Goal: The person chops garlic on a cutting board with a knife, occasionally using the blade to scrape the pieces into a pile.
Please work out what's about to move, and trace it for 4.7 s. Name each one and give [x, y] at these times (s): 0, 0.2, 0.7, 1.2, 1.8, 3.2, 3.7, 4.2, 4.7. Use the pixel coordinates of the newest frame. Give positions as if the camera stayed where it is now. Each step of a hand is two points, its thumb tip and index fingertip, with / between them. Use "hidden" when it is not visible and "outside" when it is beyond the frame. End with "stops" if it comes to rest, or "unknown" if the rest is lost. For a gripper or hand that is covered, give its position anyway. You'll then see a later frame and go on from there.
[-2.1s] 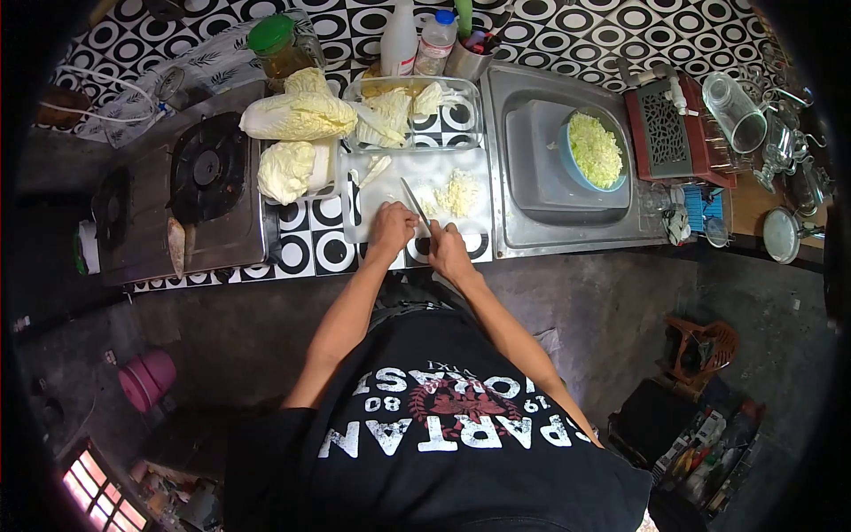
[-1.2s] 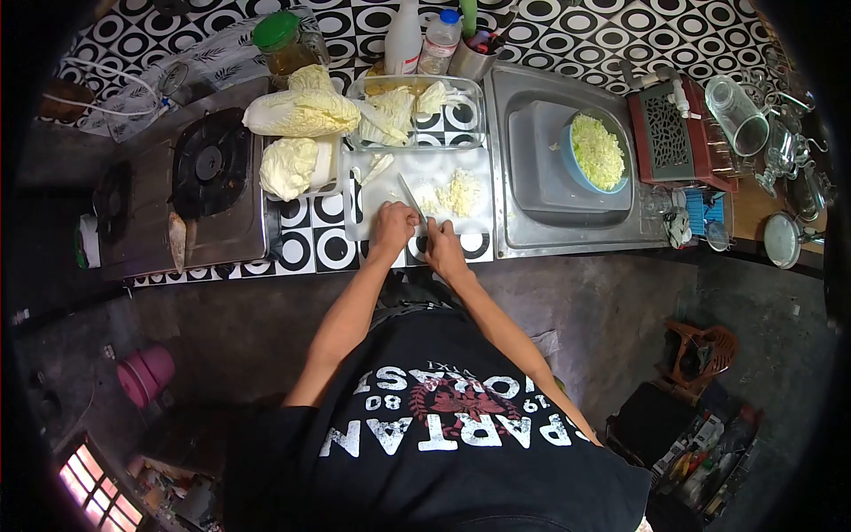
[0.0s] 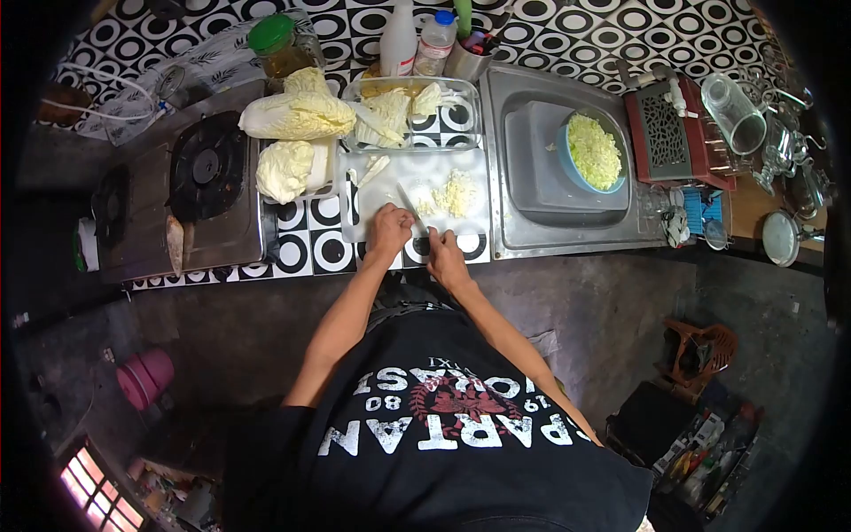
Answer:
small pale garlic piece: [406, 222] [404, 221] [402, 223] [405, 220] [408, 220] [409, 220] [408, 218] [407, 218] [388, 213]
left hand: [408, 221]/[410, 219] [411, 220]/[410, 219] [410, 221]/[409, 218] [412, 221]/[411, 218] [412, 222]/[410, 218] [411, 219]/[412, 218] [408, 217]/[411, 217] [406, 217]/[409, 217] [392, 214]/[392, 210]
right hand: [435, 254]/[431, 229] [429, 256]/[431, 223] [432, 247]/[430, 218] [434, 254]/[432, 225] [433, 253]/[431, 228] [434, 238]/[428, 212] [429, 235]/[423, 209] [428, 235]/[424, 213] [447, 247]/[444, 228]

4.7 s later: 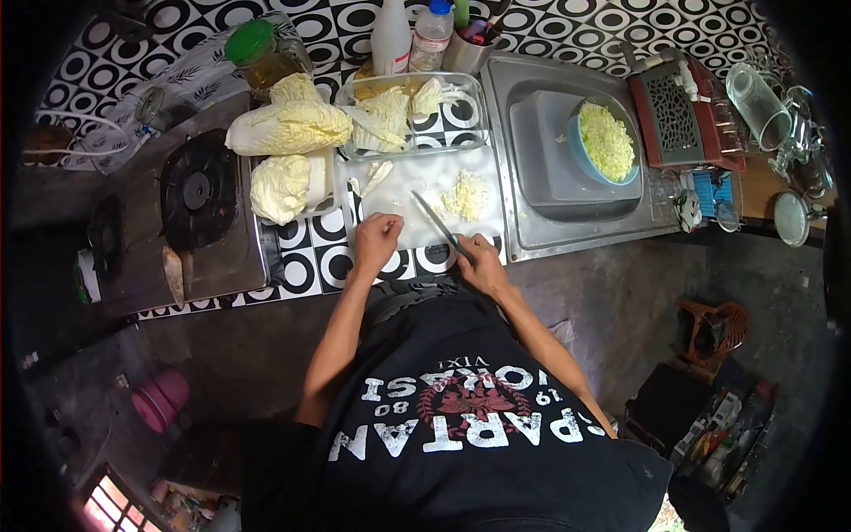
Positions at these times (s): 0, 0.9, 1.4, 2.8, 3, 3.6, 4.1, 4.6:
knife with blue handle: [441, 226] [437, 230] [417, 207] [415, 213] [411, 208] [412, 206] [430, 215] [455, 209]
left hand: [400, 224]/[399, 220] [414, 219]/[411, 215] [412, 222]/[412, 217] [413, 224]/[413, 219] [413, 223]/[413, 221] [412, 225]/[412, 220] [395, 229]/[396, 219] [439, 241]/[445, 213]
right hand: [461, 255]/[456, 235] [454, 259]/[451, 238] [436, 246]/[430, 215] [437, 249]/[432, 225] [432, 242]/[423, 213] [433, 238]/[425, 214] [446, 248]/[441, 223] [461, 237]/[464, 219]

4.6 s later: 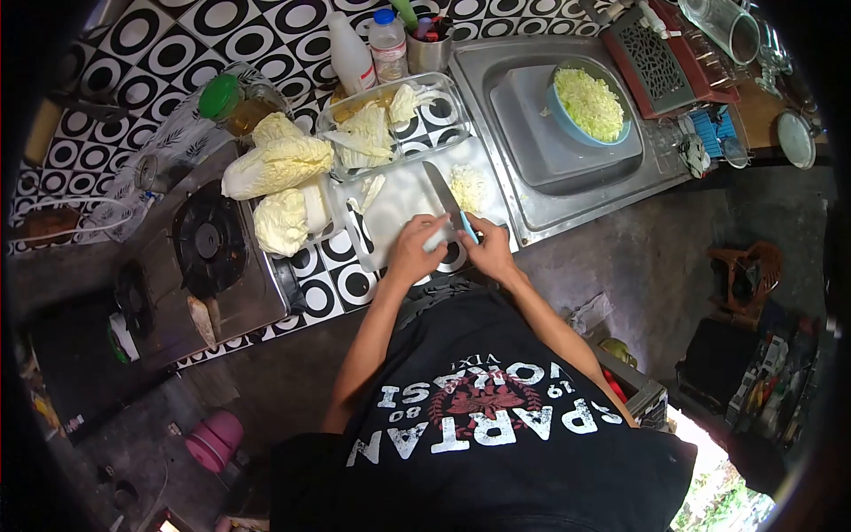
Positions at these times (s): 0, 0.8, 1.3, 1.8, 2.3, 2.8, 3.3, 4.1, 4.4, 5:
knife with blue handle: [451, 206] [463, 222] [476, 231] [486, 238] [471, 240] [465, 229] [451, 221] [451, 213] [449, 220] [443, 220]
long pale garlic piece: [372, 192] [372, 192] [372, 192] [372, 192] [372, 192] [372, 192] [374, 190] [421, 217] [422, 223] [430, 218]
left hand: [442, 241]/[441, 212] [441, 231]/[450, 185] [435, 236]/[464, 209] [431, 210]/[443, 189] [410, 207]/[440, 202] [373, 212]/[369, 200] [377, 203]/[368, 188] [429, 223]/[423, 210] [428, 225]/[425, 216] [429, 223]/[428, 217]
right hand: [463, 233]/[463, 214] [488, 255]/[480, 229] [499, 266]/[499, 251] [511, 268]/[509, 248] [492, 269]/[488, 253] [482, 255]/[480, 240] [467, 246]/[467, 233] [472, 241]/[472, 230] [473, 245]/[472, 234] [466, 259]/[471, 242]

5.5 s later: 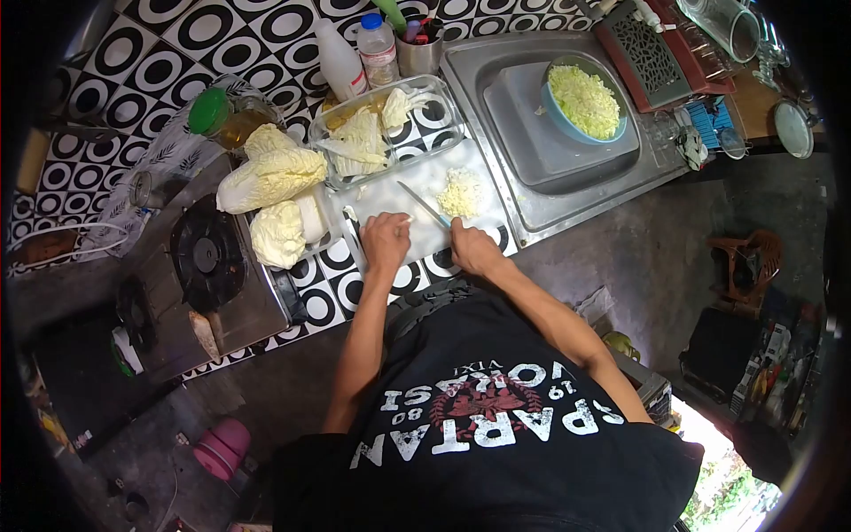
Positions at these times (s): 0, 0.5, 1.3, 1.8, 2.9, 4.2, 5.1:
long pale garlic piece: [406, 222] [410, 223] [433, 221] [434, 219] [435, 225] [429, 224] [422, 230]
left hand: [406, 226]/[406, 216] [412, 225]/[411, 220] [435, 221]/[433, 221] [435, 220]/[431, 223] [435, 228]/[436, 224] stops

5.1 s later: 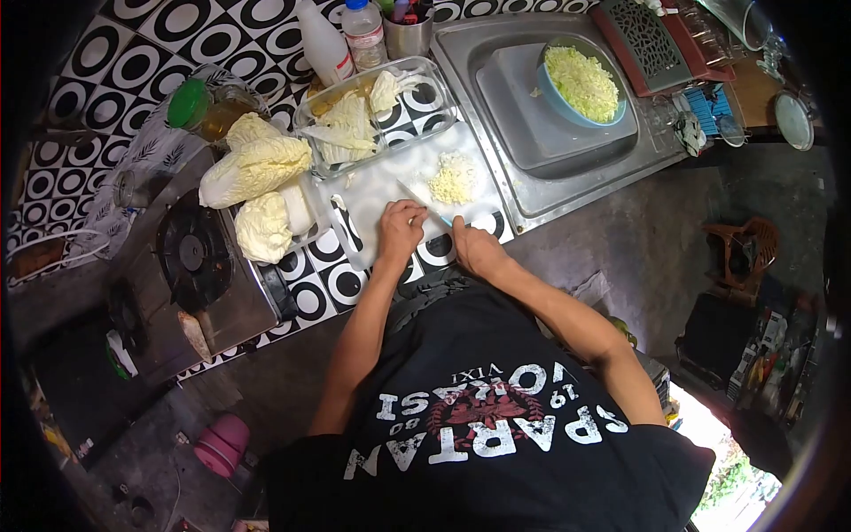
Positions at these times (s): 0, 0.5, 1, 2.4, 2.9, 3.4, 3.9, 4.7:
knife with blue handle: [433, 210] [427, 210] [423, 207] [422, 202] [427, 205] [425, 205] [423, 206] [413, 198]
right hand: [459, 242]/[463, 233] [456, 240]/[459, 233] [451, 235]/[455, 228] [451, 232]/[455, 225] [457, 233]/[461, 227] [455, 235]/[458, 228] [454, 235]/[456, 228] [443, 222]/[447, 218]

